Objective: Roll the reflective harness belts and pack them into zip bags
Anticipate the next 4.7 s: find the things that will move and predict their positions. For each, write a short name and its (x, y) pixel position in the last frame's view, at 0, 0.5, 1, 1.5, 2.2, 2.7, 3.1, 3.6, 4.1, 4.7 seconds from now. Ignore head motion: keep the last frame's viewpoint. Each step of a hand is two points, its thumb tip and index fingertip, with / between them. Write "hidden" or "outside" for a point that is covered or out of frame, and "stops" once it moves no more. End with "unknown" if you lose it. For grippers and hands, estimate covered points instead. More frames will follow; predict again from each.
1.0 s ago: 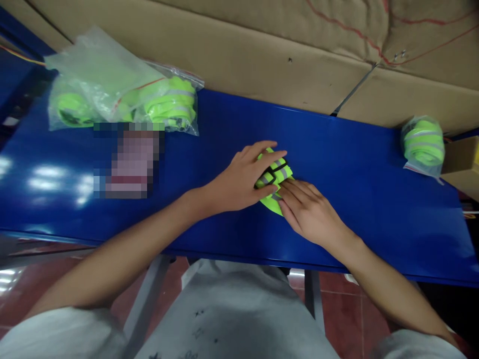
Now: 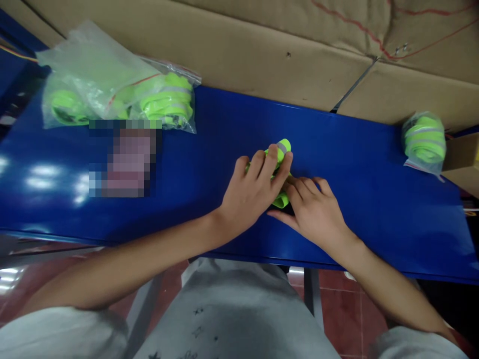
neon yellow reflective harness belt: (277, 172) (274, 168) (281, 177) (286, 177) (294, 199) (291, 186) (287, 185) (302, 173) (318, 174) (311, 181)
clear zip bag: (99, 68) (99, 68) (99, 68) (99, 68) (99, 68) (99, 68) (99, 68) (109, 65) (218, 101) (242, 152)
left hand: (270, 176)/(290, 155) (271, 195)/(301, 174) (280, 188)/(286, 157) (278, 194)/(290, 159) (277, 198)/(304, 187) (286, 206)/(288, 166) (267, 202)/(274, 137) (155, 134)/(160, 71) (233, 151)/(251, 68) (288, 193)/(301, 145)
right hand: (272, 209)/(284, 189) (279, 201)/(275, 187) (277, 202)/(274, 192) (297, 191)/(305, 162) (273, 212)/(280, 174) (281, 196)/(285, 177) (281, 196)/(284, 176) (298, 180)/(297, 163) (321, 175)/(308, 155) (306, 182)/(303, 168)

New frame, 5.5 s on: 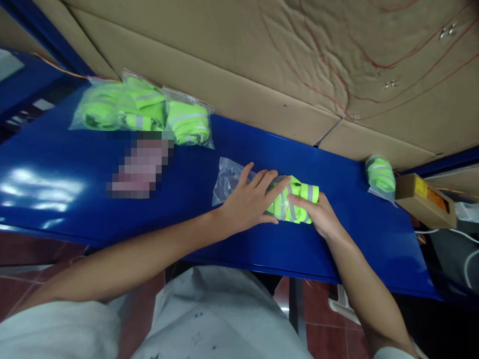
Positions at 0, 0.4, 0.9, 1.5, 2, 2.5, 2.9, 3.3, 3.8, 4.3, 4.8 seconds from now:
neon yellow reflective harness belt: (292, 201) (293, 203) (291, 202) (290, 201) (288, 201) (287, 200) (277, 200) (251, 197) (267, 199) (249, 200) (245, 203)
clear zip bag: (237, 185) (239, 181) (234, 189) (237, 184) (236, 186) (236, 187) (241, 192) (243, 194) (258, 194) (250, 197) (251, 200)
left hand: (276, 217)/(289, 178) (279, 218)/(294, 178) (276, 215)/(289, 179) (275, 211)/(290, 178) (273, 207)/(288, 178) (275, 206)/(291, 174) (282, 209)/(298, 178) (284, 209)/(305, 181) (272, 212)/(277, 179) (275, 214)/(277, 189) (280, 220)/(283, 195)
right hand: (288, 198)/(287, 192) (296, 205)/(289, 191) (291, 205)/(287, 198) (291, 203)/(294, 173) (286, 201)/(291, 184) (294, 195)/(287, 186) (285, 196)/(289, 197) (285, 205)/(282, 212) (282, 207)/(277, 194) (280, 214)/(271, 204) (273, 205)/(280, 210)

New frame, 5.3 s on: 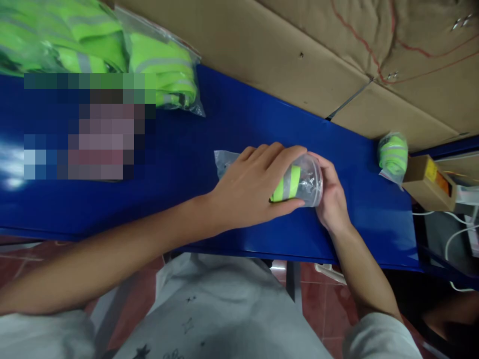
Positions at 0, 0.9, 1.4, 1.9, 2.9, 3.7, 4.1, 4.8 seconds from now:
neon yellow reflective harness belt: (274, 183) (240, 206) (237, 215) (248, 209) (250, 233) (243, 246) stops
clear zip bag: (274, 179) (247, 200) (242, 211) (248, 205) (249, 228) (245, 242) stops
left hand: (300, 200)/(303, 153) (277, 187)/(267, 182) (272, 186)/(271, 195) (271, 168)/(262, 182) (280, 195)/(270, 206) (283, 212)/(267, 221) (284, 213)/(263, 224) (283, 220)/(272, 225)
right hand: (330, 186)/(308, 159) (282, 205)/(282, 201) (271, 209)/(274, 206) (291, 191)/(291, 193) (286, 204)/(283, 195) (281, 211)/(280, 210) (273, 218)/(277, 207) (274, 216)/(276, 203)

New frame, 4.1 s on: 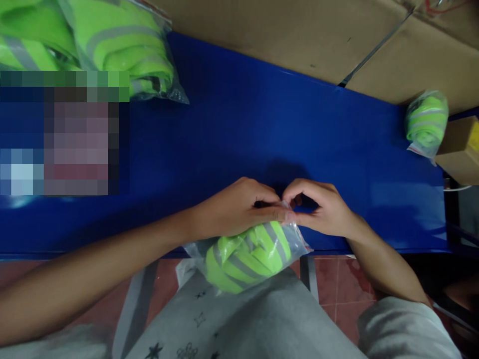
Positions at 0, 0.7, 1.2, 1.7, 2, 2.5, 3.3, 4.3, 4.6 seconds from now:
neon yellow reflective harness belt: (247, 255) (248, 255) (248, 248) (258, 219) (263, 214) (262, 208) (262, 205) (263, 209) (263, 209)
clear zip bag: (249, 250) (249, 249) (248, 244) (256, 213) (261, 209) (260, 202) (260, 199) (260, 204) (260, 204)
left hand: (294, 213)/(271, 225) (294, 221)/(281, 224) (292, 210)/(282, 215) (271, 167)/(275, 170) (271, 164)/(274, 161) (267, 154)/(273, 159) (271, 152)/(276, 156) (267, 158)/(277, 162) (267, 159)/(277, 162)
right hand: (282, 219)/(285, 205) (283, 215)/(284, 201) (306, 184)/(300, 189) (299, 194)/(301, 188) (309, 189)/(305, 178) (308, 179)/(308, 179) (309, 175)/(311, 179) (309, 184)/(309, 177) (306, 183)/(308, 179)

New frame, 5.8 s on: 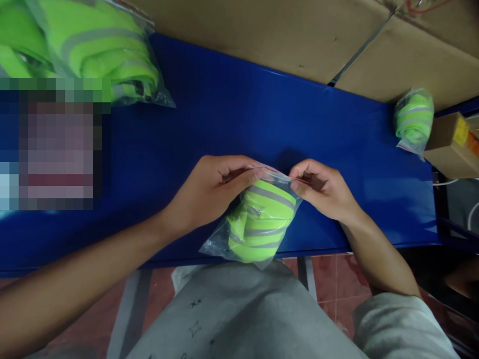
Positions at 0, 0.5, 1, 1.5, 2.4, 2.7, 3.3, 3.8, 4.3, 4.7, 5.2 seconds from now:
neon yellow reflective harness belt: (260, 220) (261, 222) (262, 223) (263, 226) (264, 225) (263, 226) (264, 230) (264, 234) (262, 234) (261, 221) (261, 218)
clear zip bag: (257, 216) (258, 218) (259, 219) (260, 222) (261, 221) (260, 222) (261, 227) (261, 231) (259, 231) (258, 218) (258, 213)
left hand: (267, 172)/(275, 174) (268, 173)/(276, 176) (270, 175)/(278, 177) (271, 179)/(274, 177) (264, 173)/(265, 175) (264, 174)/(263, 176) (270, 186)/(270, 185) (275, 190)/(273, 191) (275, 189)/(275, 192) (270, 177)/(275, 180) (261, 167)/(274, 166)
right hand: (290, 184)/(291, 184) (287, 185)/(288, 185) (284, 187)/(284, 184) (281, 187)/(283, 186) (285, 187)/(287, 187) (283, 189)/(286, 188) (282, 191)/(284, 189) (281, 193)/(283, 194) (278, 194)/(281, 194) (287, 189)/(287, 184) (296, 186)/(297, 183)

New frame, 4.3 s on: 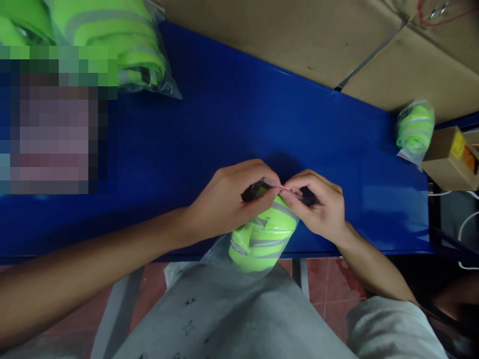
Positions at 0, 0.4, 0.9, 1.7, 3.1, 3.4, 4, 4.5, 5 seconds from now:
neon yellow reflective harness belt: (262, 233) (262, 221) (261, 217) (267, 199) (374, 138) (379, 122) (401, 129) stops
clear zip bag: (259, 230) (259, 218) (259, 212) (266, 193) (373, 142) (379, 126) (398, 133) stops
zip bag containing a reflective belt: (110, 38) (110, 38) (110, 38) (110, 38) (110, 38) (110, 38) (245, 93) (264, 138) (244, 129)
left hand: (280, 189)/(280, 192) (276, 177)/(280, 180) (268, 166)/(281, 166) (265, 173)/(268, 135) (266, 177)/(273, 178) (231, 130)/(241, 123) (222, 130)/(247, 110) (234, 172)/(269, 170) (260, 182)/(255, 177)
right hand: (282, 194)/(285, 195) (290, 190)/(291, 185) (300, 188)/(301, 185) (309, 170)/(306, 169) (424, 146)/(422, 121) (361, 145)/(364, 123) (334, 136)/(334, 107) (303, 138)/(294, 135) (273, 171)/(270, 167)

